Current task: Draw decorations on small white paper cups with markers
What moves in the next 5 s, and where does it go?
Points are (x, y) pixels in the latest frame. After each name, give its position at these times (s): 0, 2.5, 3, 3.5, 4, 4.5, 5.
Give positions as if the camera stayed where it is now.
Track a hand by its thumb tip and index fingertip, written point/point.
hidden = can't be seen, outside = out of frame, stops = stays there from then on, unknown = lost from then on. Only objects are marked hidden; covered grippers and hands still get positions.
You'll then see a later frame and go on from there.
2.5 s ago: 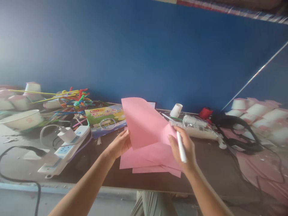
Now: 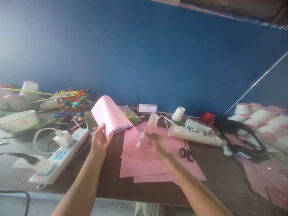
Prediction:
pink paper sheet: (110, 115) (142, 124) (118, 111) (118, 113) (114, 119) stops
white paper cup: (153, 121) (153, 121) (153, 121) (153, 121) (153, 121) (166, 113) (167, 111)
white marker with pink band: (141, 139) (147, 133) (149, 134) (163, 128) (159, 128) (174, 125) (179, 125)
left hand: (106, 125)/(104, 121) (116, 131)/(115, 122) (118, 127)/(113, 121) (121, 128)/(113, 120) (135, 129)/(136, 126) (163, 117)/(157, 109) (165, 118)/(158, 104)
right hand: (151, 140)/(145, 135) (142, 137)/(140, 130) (143, 138)/(143, 130) (157, 130)/(159, 122) (156, 132)/(156, 123) (167, 125)/(173, 116) (172, 123)/(178, 116)

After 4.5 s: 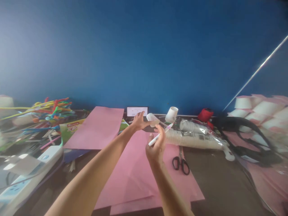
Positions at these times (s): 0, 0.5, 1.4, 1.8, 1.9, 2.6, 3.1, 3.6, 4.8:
white paper cup: (152, 119) (151, 118) (137, 139) (141, 135) (139, 136) (130, 134) (130, 133) (129, 134) (121, 129)
white marker with pink band: (160, 135) (166, 134) (149, 139) (154, 139) (152, 139) (155, 136) (150, 139) (152, 140) (139, 145)
left hand: (152, 123)/(145, 113) (154, 123)/(146, 108) (138, 153)/(128, 127) (121, 136)/(134, 131) (122, 135)/(136, 132) (124, 138)/(131, 136) (124, 137)/(131, 135) (124, 137)/(133, 134) (117, 132)/(122, 131)
right hand: (152, 135)/(158, 124) (157, 133)/(164, 124) (141, 137)/(144, 131) (148, 135)/(149, 129) (147, 135)/(147, 129) (160, 132)/(152, 130) (149, 134)/(145, 135) (147, 136)/(144, 133) (138, 147)/(136, 136)

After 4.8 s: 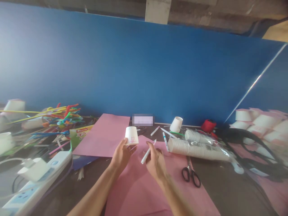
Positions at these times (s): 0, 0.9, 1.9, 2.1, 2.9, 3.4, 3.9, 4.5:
white paper cup: (131, 136) (147, 149) (151, 156) stops
white marker with pink band: (148, 152) (159, 148) (161, 146) (160, 146) (161, 146) (173, 151) (167, 152) (161, 155)
small white marker cap: (138, 130) (138, 130) (138, 130) (139, 129) (140, 126) (140, 143) (141, 147) (143, 147)
left hand: (127, 138)/(132, 137) (146, 157)/(146, 145) (139, 131)/(140, 131) (139, 133)/(139, 130) (141, 126)/(142, 128) (140, 144)/(142, 143) (138, 143)/(140, 146) (140, 144)/(142, 147)
right hand: (147, 154)/(146, 143) (153, 143)/(159, 136) (155, 143)/(159, 136) (155, 143)/(159, 136) (155, 142)/(159, 135) (170, 146)/(169, 135) (164, 145)/(156, 151) (157, 148)/(152, 155)

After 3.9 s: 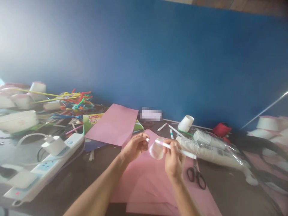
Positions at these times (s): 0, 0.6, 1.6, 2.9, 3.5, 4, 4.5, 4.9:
white paper cup: (157, 149) (157, 149) (157, 149) (163, 149) (156, 148) (157, 149) (152, 142) (153, 142)
white marker with pink band: (176, 149) (167, 152) (170, 151) (145, 127) (138, 128) (143, 130) stops
left hand: (146, 136)/(147, 139) (148, 137)/(149, 140) (152, 137)/(154, 142) (136, 129)/(137, 128) (135, 132)/(136, 128) (158, 155)/(159, 139) (153, 146)/(151, 135) (153, 147)/(152, 135)
right hand: (173, 142)/(164, 146) (166, 143)/(160, 149) (164, 146)/(158, 146) (161, 141)/(165, 131) (156, 141)/(161, 132) (162, 140)/(162, 131) (164, 144)/(168, 137) (166, 145)/(164, 141)

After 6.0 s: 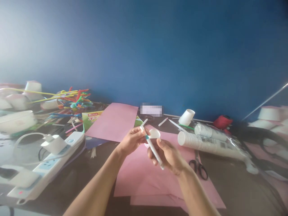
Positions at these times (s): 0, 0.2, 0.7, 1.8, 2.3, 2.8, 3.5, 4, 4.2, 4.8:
white marker with teal band: (153, 148) (156, 154) (156, 153) (175, 148) (161, 139) (170, 136) (170, 132) stops
white and teal marker cap: hidden hidden hidden hidden (131, 119) (136, 125) (142, 131) stops
left hand: (145, 130)/(148, 135) (149, 133)/(151, 141) (150, 133)/(151, 141) (151, 129)/(154, 139) (131, 117)/(134, 121) (137, 132)/(142, 131) (153, 146)/(151, 131) (152, 145)/(150, 134) stops
right hand: (157, 137)/(148, 147) (152, 140)/(146, 150) (152, 139)/(151, 150) (155, 136)/(158, 149) (163, 133)/(155, 139) (167, 134)/(166, 131) (164, 134)/(162, 133) stops

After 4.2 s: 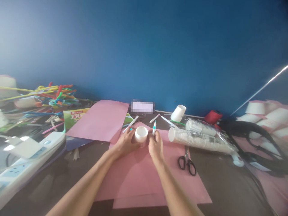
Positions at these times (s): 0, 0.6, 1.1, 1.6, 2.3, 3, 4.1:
pink paper sheet: (100, 121) (100, 121) (100, 121) (100, 121) (100, 121) (102, 115) (113, 146)
white marker with teal band: (154, 129) (154, 130) (156, 129) (156, 129) (157, 129) (157, 130) (168, 124)
white and teal marker cap: (131, 129) (131, 129) (131, 129) hidden hidden (114, 140) hidden
left hand: (141, 144)/(139, 133) (141, 144)/(140, 132) (142, 146)/(140, 130) (142, 147)/(140, 129) (136, 137)/(136, 123) (119, 123)/(115, 123) (120, 106)/(118, 107)
right hand: (151, 132)/(149, 131) (151, 132)/(149, 131) (152, 132)/(150, 132) (152, 132)/(150, 132) (153, 132)/(151, 132) (152, 133)/(151, 132) (163, 120)/(164, 118)

